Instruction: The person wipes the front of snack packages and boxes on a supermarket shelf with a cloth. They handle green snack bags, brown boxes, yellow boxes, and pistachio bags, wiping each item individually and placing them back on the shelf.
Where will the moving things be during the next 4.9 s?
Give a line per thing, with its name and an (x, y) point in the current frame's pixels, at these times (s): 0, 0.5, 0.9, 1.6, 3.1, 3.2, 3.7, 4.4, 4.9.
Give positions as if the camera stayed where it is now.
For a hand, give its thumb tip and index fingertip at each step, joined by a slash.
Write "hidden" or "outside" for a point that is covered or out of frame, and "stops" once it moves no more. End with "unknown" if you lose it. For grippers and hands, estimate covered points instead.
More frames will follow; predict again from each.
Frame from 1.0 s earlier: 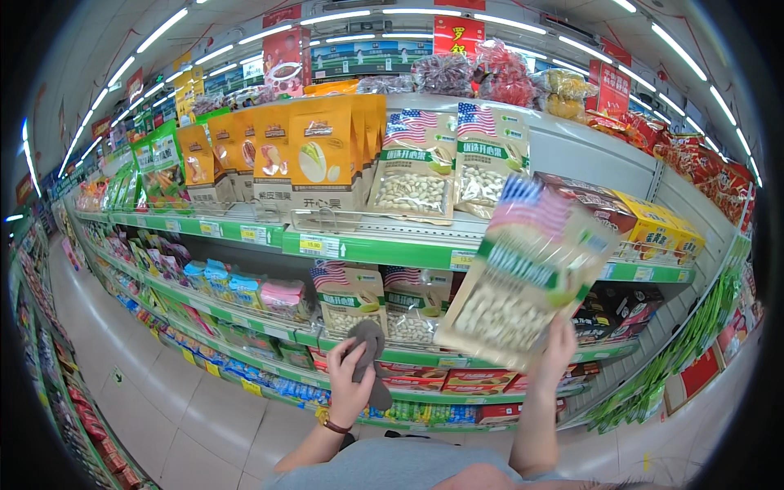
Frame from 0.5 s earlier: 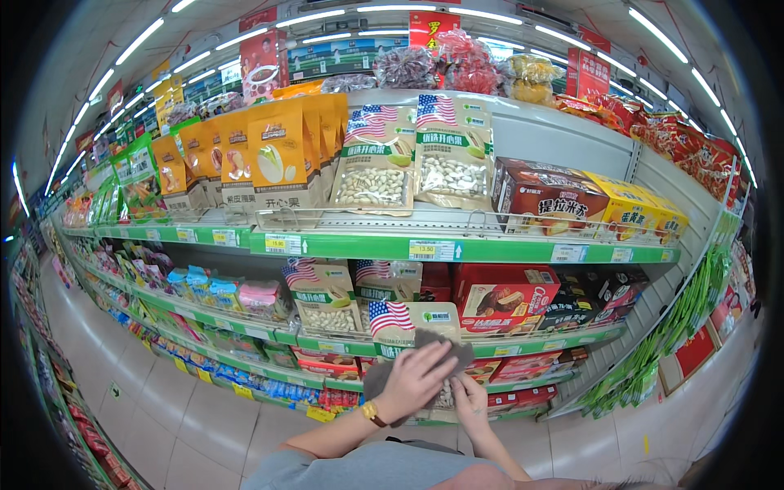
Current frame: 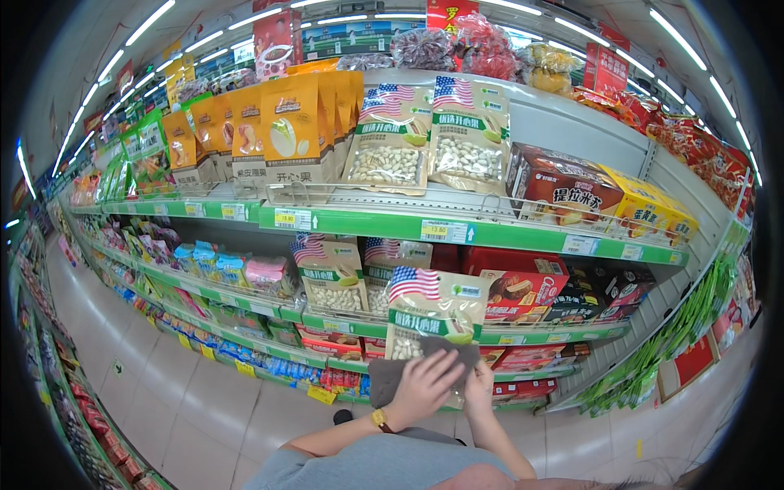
dark gray cloth: (416, 370) (394, 345) (411, 379) (364, 356) (369, 349) (368, 350) (364, 350) stops
pistachio bag with American flag print: (435, 328) (434, 335) (440, 322) (391, 302) (405, 286) (408, 286) (398, 275) stops
pistachio bag with American flag print: (470, 135) (470, 135) (470, 135) (470, 135) (470, 135) (470, 135) (470, 135) (476, 138) (454, 124)
left hand: (447, 386)/(459, 363) (407, 349)/(408, 319) (428, 402)/(446, 384) (364, 351)/(368, 329) (373, 336)/(375, 316) (373, 337)/(375, 317) (367, 339)/(370, 320) stops
right hand: (465, 360)/(458, 355) (463, 360)/(452, 356) (472, 355)/(462, 349) (424, 319)/(420, 316) (432, 300)/(432, 299) (434, 299)/(433, 295) (415, 312)/(414, 297) (465, 147)/(509, 132) (466, 119)/(476, 108)

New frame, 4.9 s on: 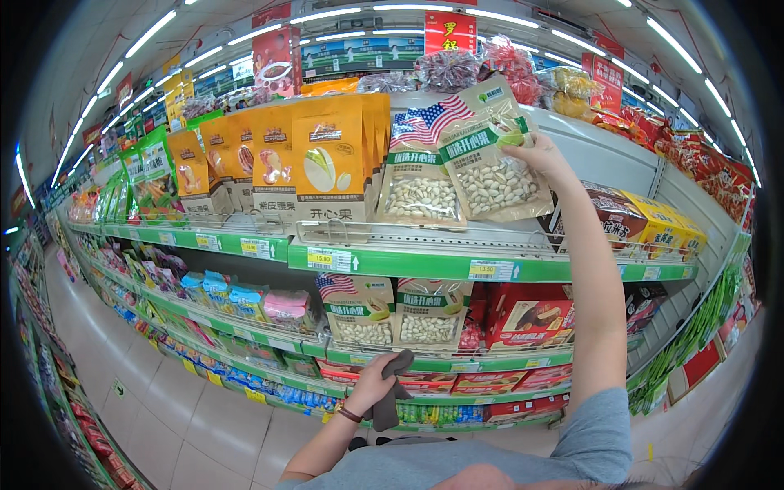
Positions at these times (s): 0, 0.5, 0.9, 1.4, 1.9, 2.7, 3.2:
dark gray cloth: (392, 386) (403, 386) (453, 370) (478, 388) (457, 382) (418, 397) (366, 404)
pistachio bag with American flag print: (488, 153) (609, 159) (556, 332) (512, 378) (470, 391) (450, 377) (380, 376)
left hand: (393, 376)/(396, 355) (403, 376)/(407, 353) (447, 375)/(455, 348) (480, 378)/(491, 351) (468, 373)/(472, 344) (420, 400)/(419, 373) (387, 421)/(385, 401)
right hand: (503, 149)/(508, 136) (614, 205)/(622, 188) (560, 361)/(561, 348) (512, 399)/(510, 391) (470, 415)/(466, 409) (455, 398)/(453, 389) (398, 398)/(397, 391)

